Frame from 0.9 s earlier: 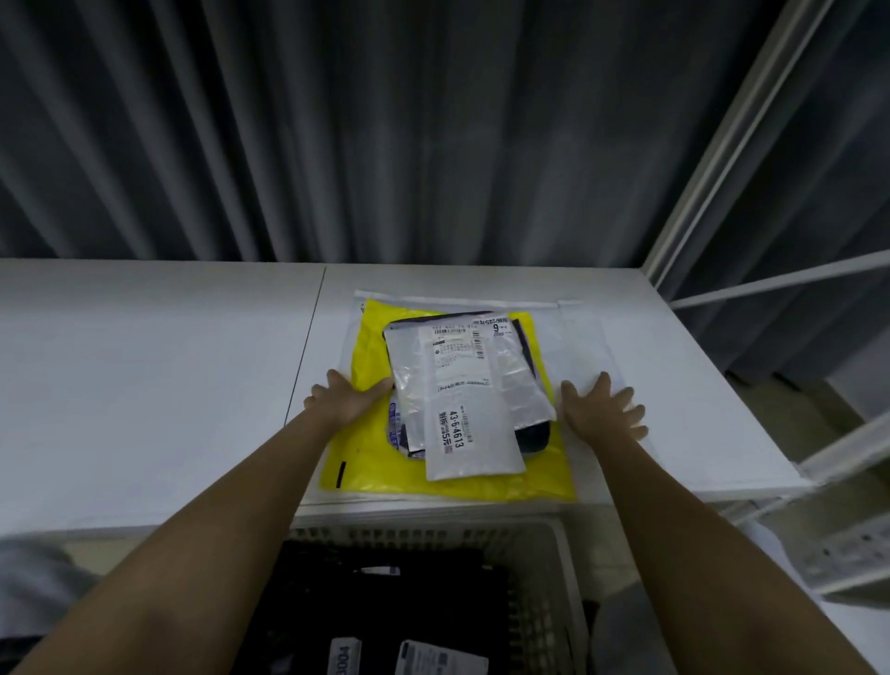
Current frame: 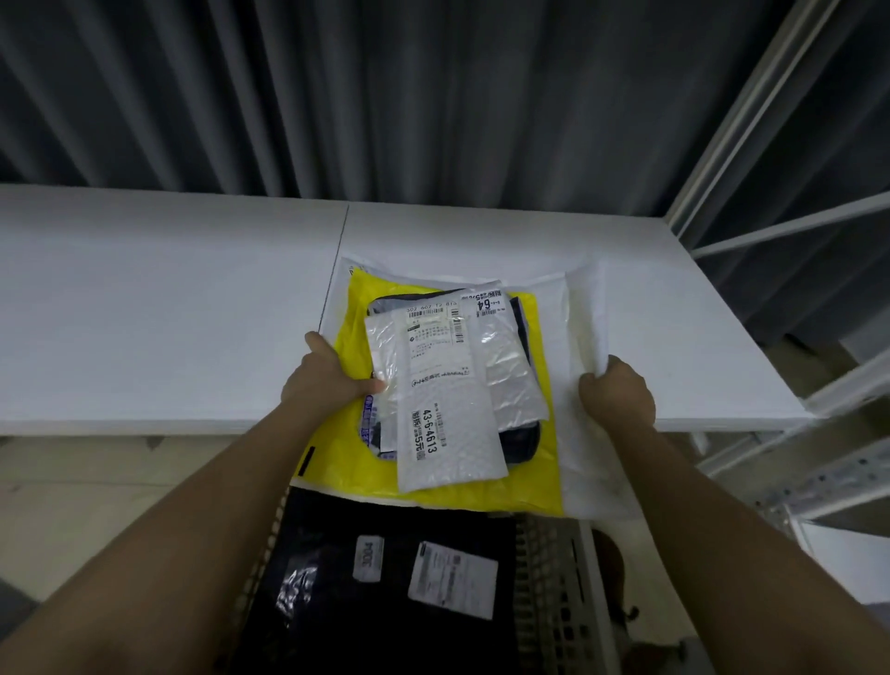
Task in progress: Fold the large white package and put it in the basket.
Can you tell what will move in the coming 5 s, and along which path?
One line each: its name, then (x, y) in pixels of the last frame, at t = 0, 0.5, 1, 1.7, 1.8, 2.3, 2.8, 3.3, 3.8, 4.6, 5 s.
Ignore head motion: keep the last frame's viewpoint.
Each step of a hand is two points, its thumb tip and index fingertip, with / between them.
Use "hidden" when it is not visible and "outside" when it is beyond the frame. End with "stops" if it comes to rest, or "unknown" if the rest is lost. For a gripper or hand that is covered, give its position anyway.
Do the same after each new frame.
stack of white, yellow and dark mailer packages: (462, 390) (411, 522) (406, 566) (409, 573) (408, 571) (399, 569) (397, 570) (398, 564) (390, 558) (399, 520) (399, 520)
small narrow white labeled package: (445, 397) (388, 546) outside outside stops
white plastic basket: (417, 592) (417, 592) (417, 592) (417, 592) (417, 592) (417, 592) (417, 592) (417, 592) (417, 592) (406, 558) (412, 536)
left hand: (385, 384)/(327, 354) (310, 534)/(240, 494) (316, 586)/(244, 539) (320, 595)/(241, 533) (318, 598)/(246, 539) (327, 595)/(249, 533) (374, 621)/(374, 534) (375, 621)/(377, 529) (345, 620)/(355, 575) outside (342, 671)/(323, 659)
right hand: (593, 380)/(595, 374) (549, 539)/(563, 490) (535, 562)/(539, 548) (419, 581)/(420, 521) (398, 597)/(408, 530) (377, 600)/(393, 521) (398, 634)/(409, 556) (405, 644)/(402, 558) (404, 626)/(402, 606) outside/(356, 674) outside/(381, 673)

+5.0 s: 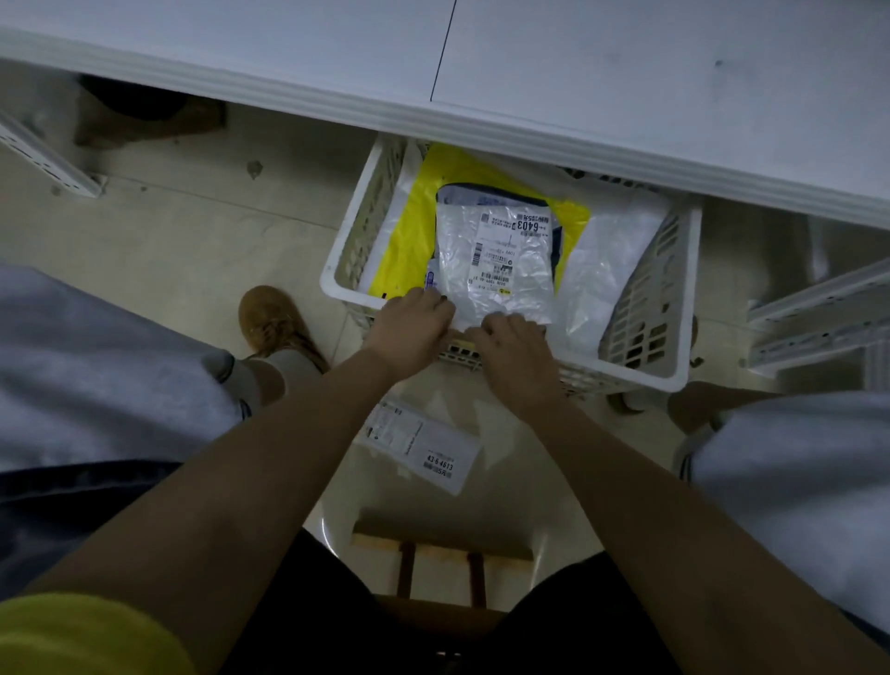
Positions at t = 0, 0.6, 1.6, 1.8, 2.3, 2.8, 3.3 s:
small narrow white labeled package: (420, 444) (421, 433) (433, 420) (441, 409) (504, 335) (509, 235) (490, 244)
left hand: (452, 334)/(436, 324) (413, 406)/(413, 387) (418, 419)/(418, 394) (419, 411)/(417, 392) (476, 309)/(455, 281) (457, 215)/(424, 170) (471, 267)/(462, 254)
right hand: (491, 351)/(482, 346) (451, 445)/(460, 418) (461, 409)/(462, 406) (476, 403)/(478, 399) (560, 315)/(581, 297) (577, 241)/(586, 230) (515, 280)/(512, 283)

